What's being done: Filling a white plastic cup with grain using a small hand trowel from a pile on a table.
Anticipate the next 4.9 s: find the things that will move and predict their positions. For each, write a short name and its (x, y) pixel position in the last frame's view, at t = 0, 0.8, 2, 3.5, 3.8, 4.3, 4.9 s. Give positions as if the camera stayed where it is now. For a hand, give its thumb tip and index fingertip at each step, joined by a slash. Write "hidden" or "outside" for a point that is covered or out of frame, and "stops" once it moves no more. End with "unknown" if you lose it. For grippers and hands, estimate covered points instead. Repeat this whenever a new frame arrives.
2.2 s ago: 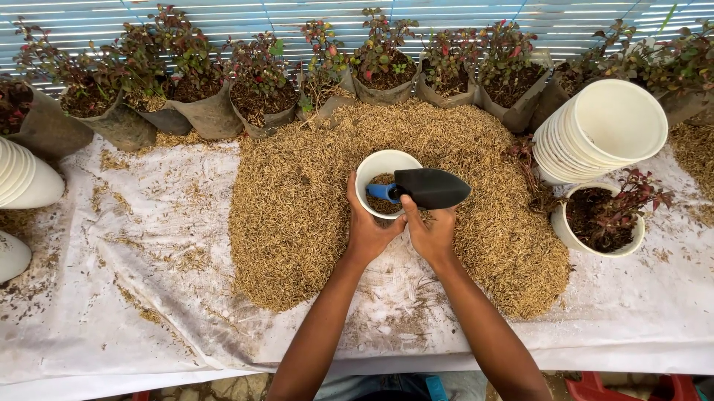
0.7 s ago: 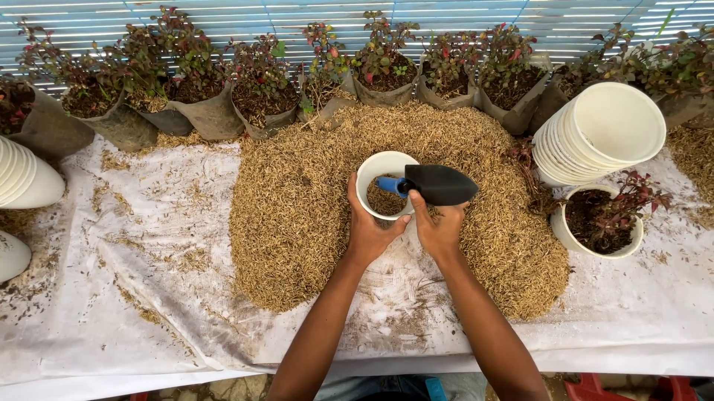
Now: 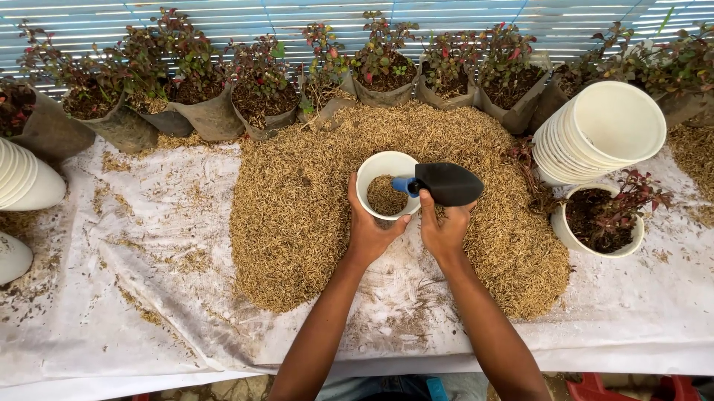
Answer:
right hand: (424, 194)/(425, 190) (419, 194)/(419, 188) (413, 199)/(412, 193) (424, 196)/(423, 186) (415, 200)/(409, 195) (412, 200)/(412, 194) (417, 195)/(417, 190)

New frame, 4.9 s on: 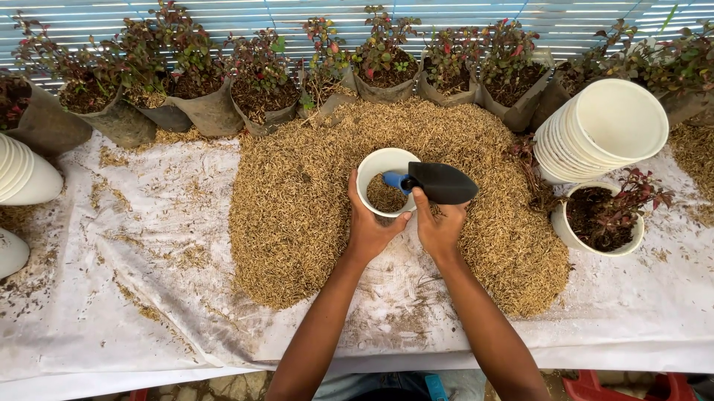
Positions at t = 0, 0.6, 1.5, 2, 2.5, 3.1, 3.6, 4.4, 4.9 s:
black hand trowel with blue handle: (427, 183) (434, 182) (439, 181) (439, 181) (432, 184) (413, 188) (420, 183) (439, 180) (441, 181)
right hand: (417, 192)/(418, 187) (427, 189)/(427, 185) (433, 190)/(430, 181) (434, 191)/(430, 179) (424, 194)/(417, 194) (402, 197)/(400, 197) (413, 195)/(411, 191) (430, 191)/(430, 182) (430, 194)/(427, 187)

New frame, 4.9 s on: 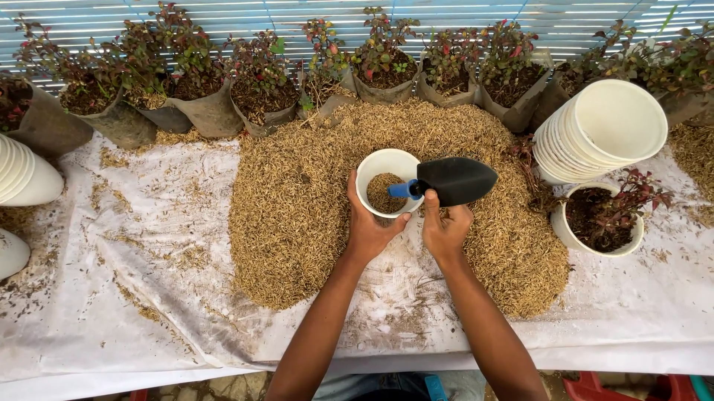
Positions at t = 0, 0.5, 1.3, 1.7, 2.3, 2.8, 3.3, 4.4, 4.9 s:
black hand trowel with blue handle: (441, 183) (431, 184) (442, 181) (445, 182) (430, 182) (423, 186) (431, 184) (469, 179) (483, 186)
right hand: (430, 195)/(427, 189) (416, 195)/(417, 188) (430, 191)/(432, 179) (433, 192)/(432, 182) (419, 192)/(420, 182) (409, 199)/(410, 195) (419, 195)/(420, 185) (472, 182)/(469, 174) (475, 207)/(475, 181)

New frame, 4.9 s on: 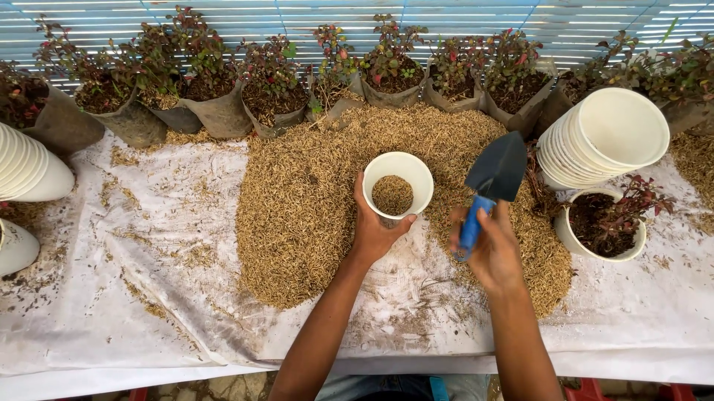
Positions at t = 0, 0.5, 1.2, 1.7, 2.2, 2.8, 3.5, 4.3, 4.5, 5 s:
black hand trowel with blue handle: (490, 189) (461, 246) (442, 239) (467, 215) (458, 205) (444, 240) (467, 218) (435, 160) (440, 155) (487, 175)
right hand: (482, 209)/(482, 185) (469, 281)/(467, 256) (446, 260)/(450, 240) (471, 247)/(482, 223) (464, 236)/(468, 215) (448, 262)/(452, 247) (473, 250)/(479, 229) (444, 194)/(443, 177) (444, 192)/(441, 176) (442, 188)/(456, 173)

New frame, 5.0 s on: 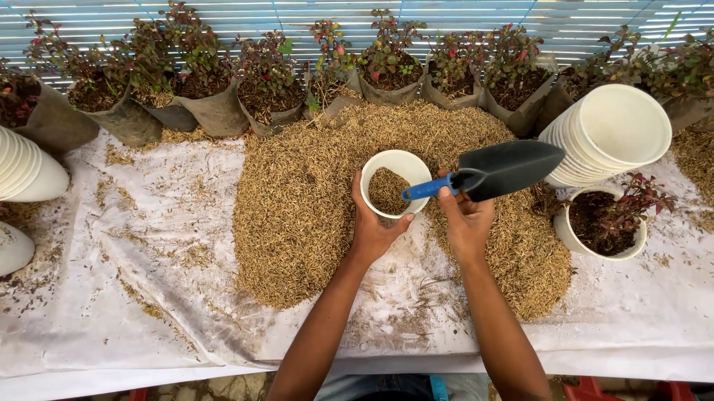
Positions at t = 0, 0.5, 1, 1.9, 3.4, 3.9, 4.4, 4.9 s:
black hand trowel with blue handle: (486, 175) (451, 186) (448, 186) (460, 187) (429, 187) (437, 184) (433, 189) (440, 191)
right hand: (441, 188)/(456, 172) (440, 194)/(434, 189) (433, 194)/(429, 188) (447, 193)/(443, 184) (418, 196)/(413, 189) (423, 194)/(423, 186) (419, 198)/(417, 191) (427, 198)/(423, 191)

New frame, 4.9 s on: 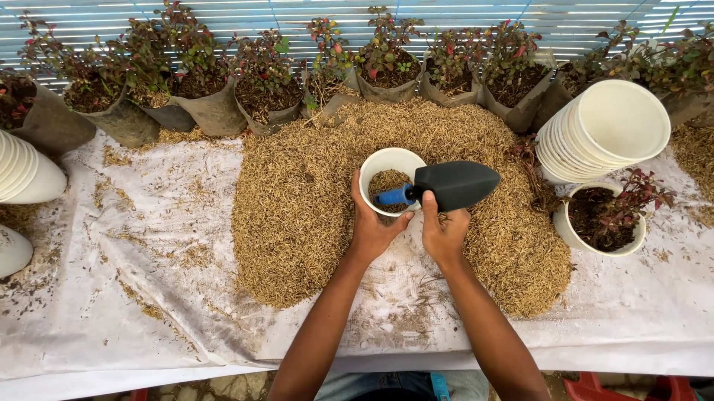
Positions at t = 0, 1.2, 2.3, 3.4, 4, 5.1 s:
black hand trowel with blue handle: (438, 188) (429, 187) (422, 188) (441, 183) (448, 185) (440, 182)
right hand: (426, 195)/(422, 188) (415, 195)/(416, 187) (410, 197)/(406, 203) (431, 192)/(433, 178) (436, 190)/(439, 179) (424, 189)/(426, 180)

